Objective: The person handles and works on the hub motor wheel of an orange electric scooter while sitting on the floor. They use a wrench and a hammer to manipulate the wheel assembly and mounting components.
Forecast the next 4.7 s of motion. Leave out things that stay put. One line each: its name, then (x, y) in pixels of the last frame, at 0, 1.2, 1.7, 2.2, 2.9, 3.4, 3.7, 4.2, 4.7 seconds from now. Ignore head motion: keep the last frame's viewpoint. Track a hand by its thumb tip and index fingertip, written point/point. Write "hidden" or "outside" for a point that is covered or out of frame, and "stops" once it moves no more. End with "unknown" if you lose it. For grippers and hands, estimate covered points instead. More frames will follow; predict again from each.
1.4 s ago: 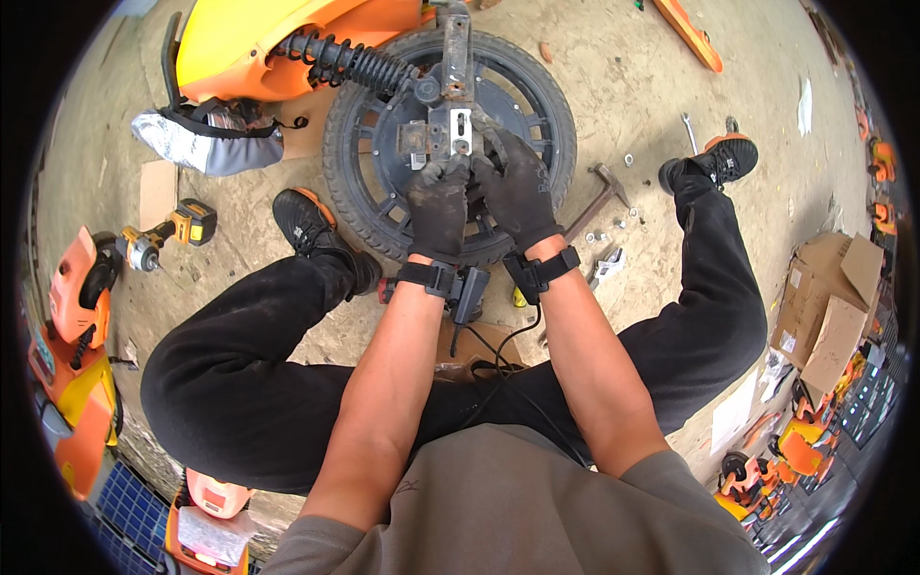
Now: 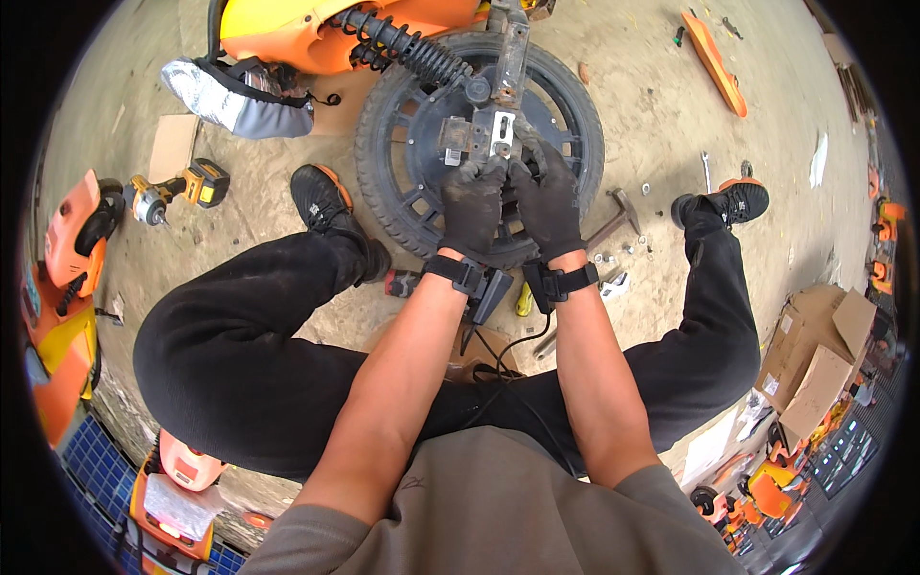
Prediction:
left hand: (505, 164)/(510, 162) (504, 167)/(509, 162) (517, 228)/(508, 186) (482, 184)/(483, 177) (479, 234)/(462, 171) (489, 199)/(487, 182) (492, 173)/(502, 169) (493, 176)/(498, 171) (486, 168)/(493, 163)
right hand: (519, 165)/(527, 138) (520, 165)/(534, 132) (485, 203)/(498, 167) (486, 175)/(505, 151) (485, 172)/(501, 148) (478, 204)/(493, 165) (509, 172)/(517, 152) (510, 171)/(515, 151) (558, 172)/(554, 162)

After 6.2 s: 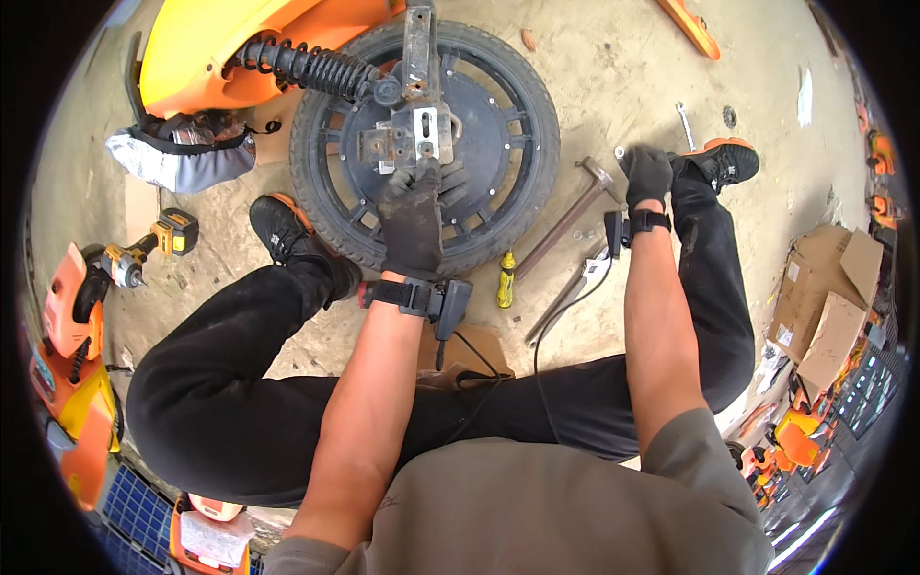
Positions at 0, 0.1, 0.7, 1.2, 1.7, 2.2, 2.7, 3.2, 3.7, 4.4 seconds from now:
small metal nut: hidden hidden (483, 89) (454, 98) (457, 100) (438, 114) stops
right hand: (630, 173)/(626, 173) (627, 138)/(627, 135) (514, 87)/(487, 77) (498, 99)/(468, 82) (486, 105)/(470, 87) (451, 127)/(447, 106) stops

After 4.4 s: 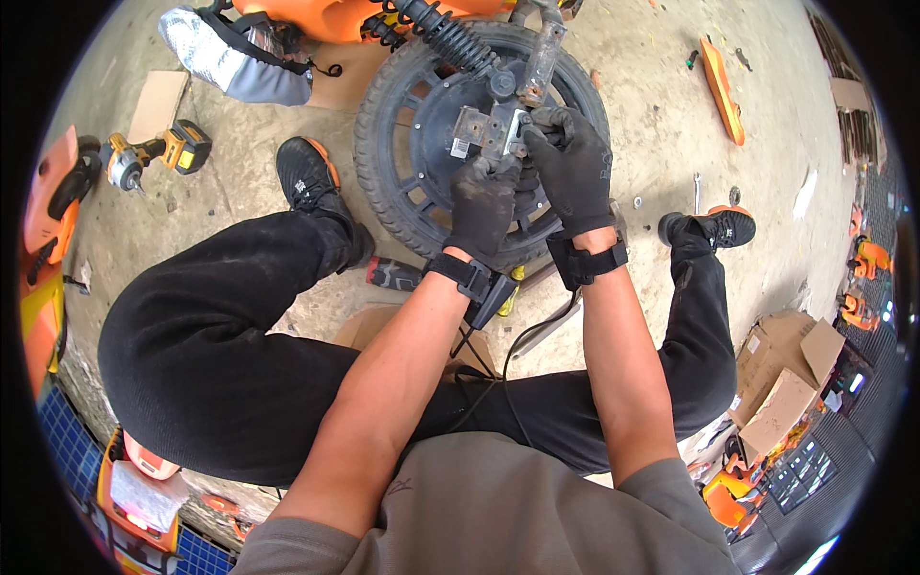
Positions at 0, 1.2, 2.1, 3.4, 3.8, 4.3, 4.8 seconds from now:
left hand: (523, 159)/(530, 159) (529, 164)/(530, 156) (526, 166)/(534, 158) (519, 173)/(528, 155) (529, 169)/(534, 158) (535, 171)/(530, 146) (539, 175)/(521, 150)
right hand: (533, 133)/(540, 120) (533, 119)/(544, 119) (534, 118)/(549, 129) (529, 116)/(547, 129) (544, 113)/(559, 126) (544, 125)/(554, 128) (545, 122)/(555, 131)

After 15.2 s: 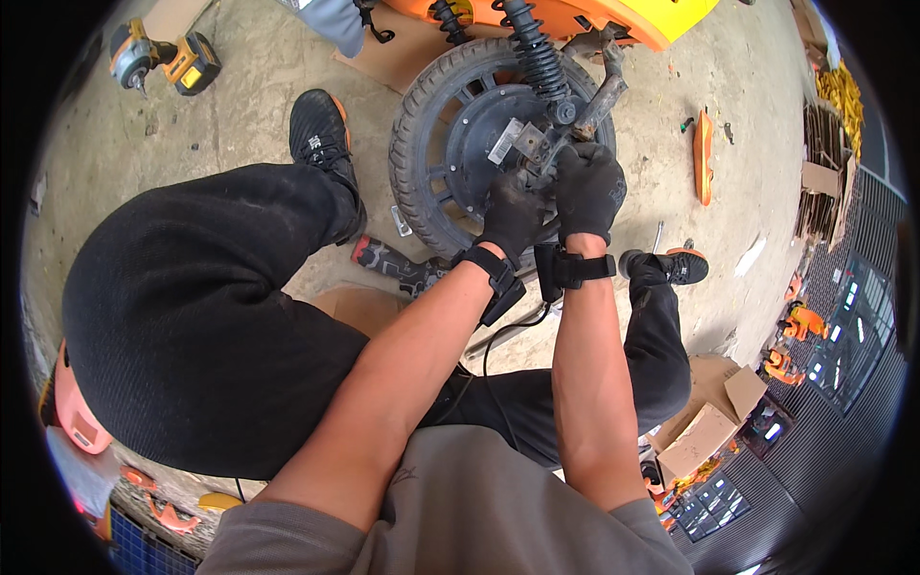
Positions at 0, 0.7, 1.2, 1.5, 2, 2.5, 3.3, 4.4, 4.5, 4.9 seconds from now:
left hand: (556, 190)/(560, 181) (553, 196)/(558, 179) (554, 193)/(558, 179) (546, 193)/(551, 180) (544, 194)/(554, 181) (546, 186)/(552, 179) (553, 207)/(552, 210) unknown
right hand: (569, 149)/(575, 155) (567, 147)/(572, 156) (569, 148)/(575, 155) (568, 147)/(574, 158) (566, 146)/(574, 155) (570, 143)/(576, 155) (566, 236)/(559, 241) (843, 236)/(829, 203) (824, 226)/(810, 199) (758, 124)/(740, 117)

